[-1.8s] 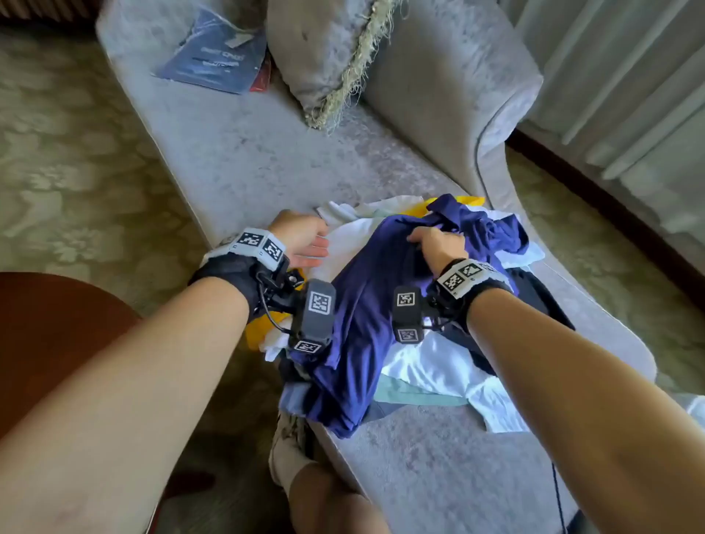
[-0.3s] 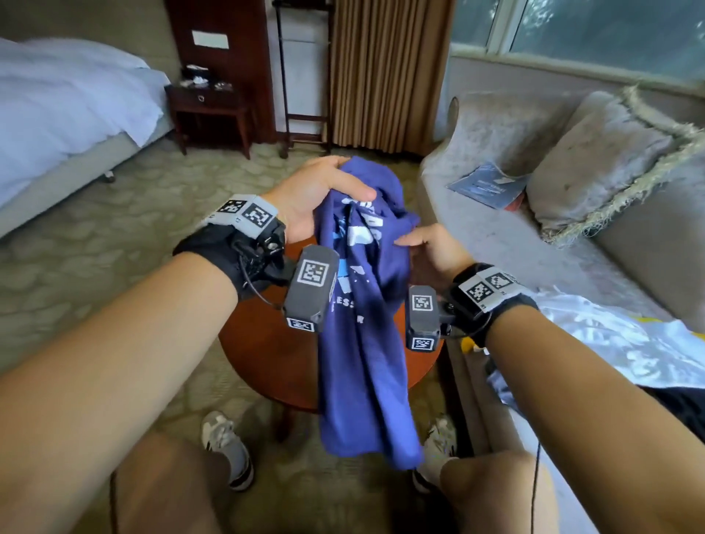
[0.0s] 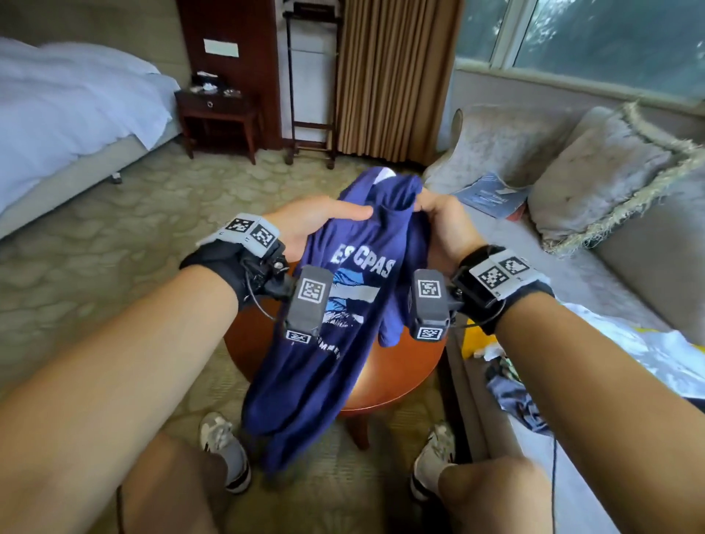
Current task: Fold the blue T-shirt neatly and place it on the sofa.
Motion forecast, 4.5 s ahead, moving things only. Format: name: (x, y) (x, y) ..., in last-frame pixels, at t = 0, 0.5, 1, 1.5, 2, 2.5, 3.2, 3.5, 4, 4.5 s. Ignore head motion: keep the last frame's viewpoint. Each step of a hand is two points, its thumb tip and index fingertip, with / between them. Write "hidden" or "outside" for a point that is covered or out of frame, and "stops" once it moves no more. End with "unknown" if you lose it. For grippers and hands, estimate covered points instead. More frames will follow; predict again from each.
blue printed T-shirt: (344, 308) (343, 325) (366, 342) (361, 345) (357, 352) (348, 346) (339, 348) (341, 353) (340, 346) (337, 340)
left hand: (381, 216)/(373, 223) (306, 228)/(281, 203) (345, 293)/(333, 241) (332, 288)/(315, 269) (336, 298)/(330, 267) (291, 263)/(282, 249) (294, 263)/(266, 265) (303, 272)/(289, 275) (258, 261)/(251, 256) (286, 256)/(277, 253)
right hand: (397, 211)/(377, 196) (416, 236)/(422, 228) (387, 251)/(373, 236) (400, 245)/(393, 227) (400, 224)/(405, 230) (431, 224)/(434, 230) (435, 238)/(442, 248) (443, 247)/(447, 254) (423, 248)/(427, 247) (391, 258)/(395, 257)

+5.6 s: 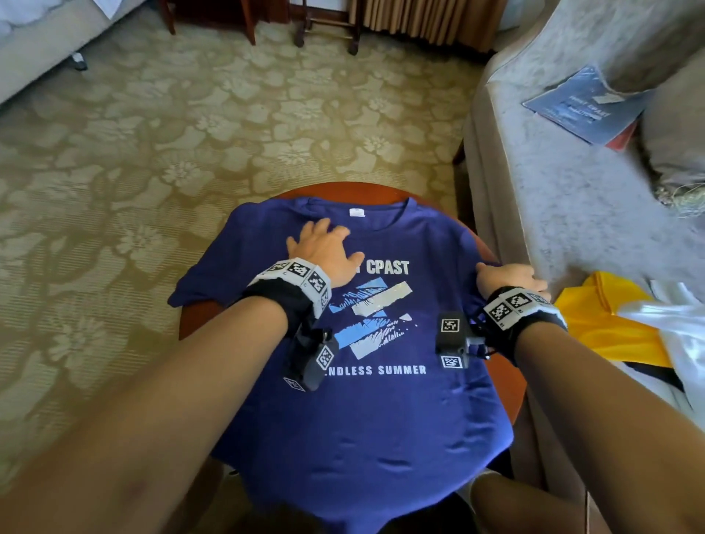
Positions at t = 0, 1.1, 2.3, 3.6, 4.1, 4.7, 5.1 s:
blue printed T-shirt: (369, 352) (350, 353) (350, 330) (353, 340) (358, 345) (369, 348) (370, 347)
left hand: (361, 252)/(345, 228) (227, 231)/(215, 220) (207, 224)/(197, 226) (286, 228)/(290, 216) (294, 230)/(301, 211) (454, 244)/(467, 247) (452, 245)/(463, 241)
right hand: (485, 267)/(518, 278) (329, 242)/(312, 222) (282, 218)/(288, 180) (333, 234)/(349, 233) (430, 256)/(430, 261) (515, 276)/(505, 287) (521, 264)/(533, 227)

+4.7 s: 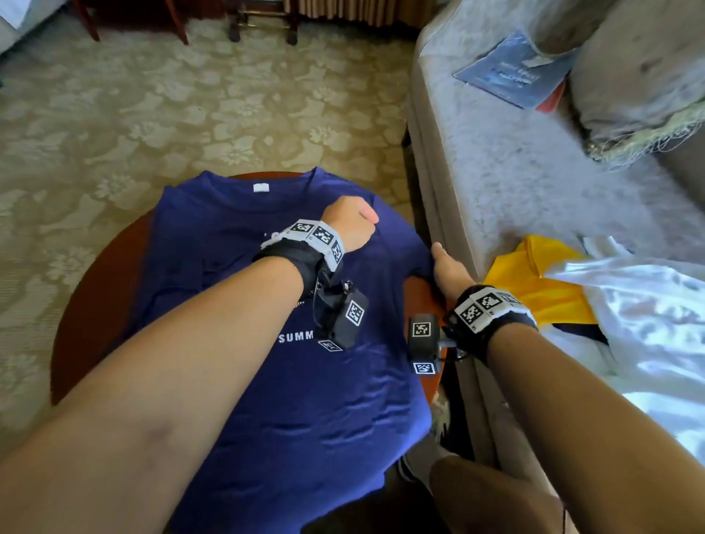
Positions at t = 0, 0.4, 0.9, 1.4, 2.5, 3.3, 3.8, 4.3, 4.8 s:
blue printed T-shirt: (292, 347) (287, 346) (275, 351) (283, 345) (271, 344) (281, 333) (288, 296) (268, 367) (272, 378)
left hand: (365, 224)/(380, 226) (362, 226)/(373, 221) (316, 197)/(320, 205) (289, 210)/(293, 216) (223, 199)/(221, 195) (206, 192)/(195, 190) (200, 145)/(188, 133) (139, 233)/(159, 218) (138, 276)/(157, 278)
right hand: (437, 250)/(434, 263) (436, 237)/(446, 196) (323, 228)/(337, 180) (355, 225)/(365, 208) (337, 213)/(346, 189) (328, 191)/(338, 188) (338, 146)/(348, 137) (356, 232)/(361, 224) (375, 272)/(368, 272)

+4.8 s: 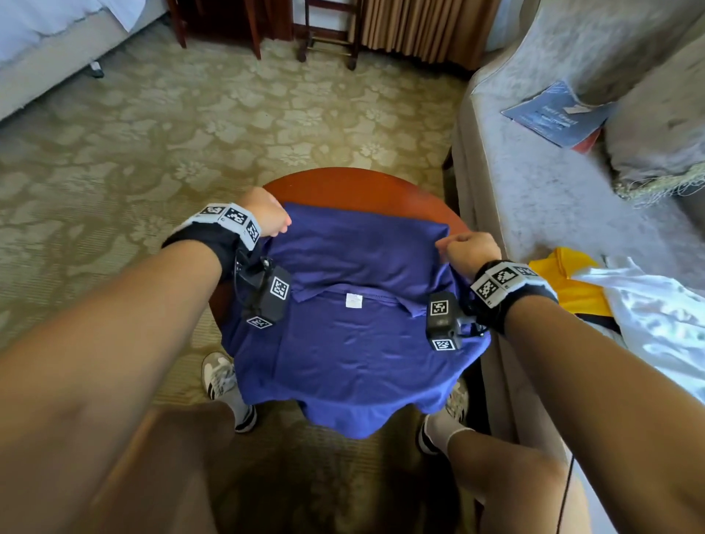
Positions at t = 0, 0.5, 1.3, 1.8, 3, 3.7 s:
blue printed T-shirt: (358, 314) (355, 318) (355, 316) (356, 302) (353, 288) (361, 290)
left hand: (279, 222)/(288, 227) (305, 208)/(288, 212) (312, 187)/(300, 189) (292, 182)/(285, 170) (273, 254)/(257, 252) (273, 299)/(246, 289)
right hand: (445, 246)/(437, 247) (429, 226)/(452, 237) (435, 213)/(442, 214) (427, 209)/(445, 184) (404, 238)/(417, 221) (461, 303)/(481, 298)

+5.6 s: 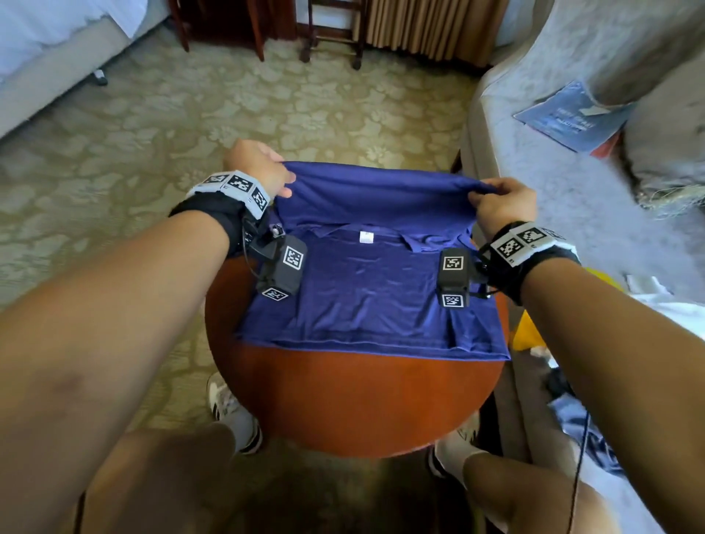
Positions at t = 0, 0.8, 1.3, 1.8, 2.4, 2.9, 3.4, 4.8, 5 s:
blue printed T-shirt: (374, 262) (373, 320) (371, 310) (367, 318) (368, 294) (365, 309) (368, 311) (388, 271) (392, 284)
left hand: (295, 178)/(286, 166) (264, 329)/(270, 320) unknown
right hand: (466, 195)/(471, 191) (495, 316)/(496, 312) (479, 292)/(488, 294) (404, 298)/(407, 285) (385, 276)/(381, 255) (407, 283)/(415, 290) (402, 286)/(412, 291) (470, 234)/(477, 236) (466, 225)/(464, 216)

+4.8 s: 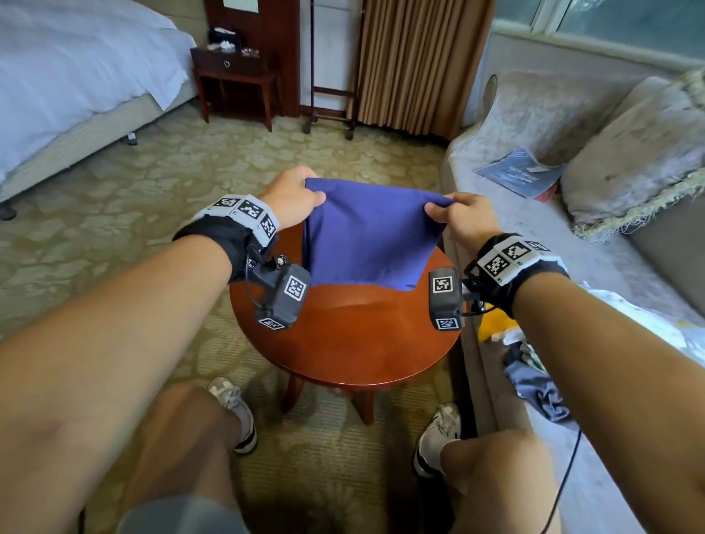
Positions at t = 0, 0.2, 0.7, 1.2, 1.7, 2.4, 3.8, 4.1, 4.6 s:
blue printed T-shirt: (369, 233) (372, 245) (357, 289) (360, 289) (364, 294) (413, 278) outside outside outside
left hand: (318, 193)/(319, 189) (318, 192)/(320, 194) (320, 252)/(314, 252) (325, 281)/(309, 284) (339, 272)/(310, 268) (389, 249)/(384, 246) outside outside outside
right hand: (422, 210)/(426, 210) (418, 203)/(419, 201) (393, 261)/(399, 264) (388, 293)/(404, 296) (372, 282)/(384, 290) (446, 265)/(446, 262) outside outside outside

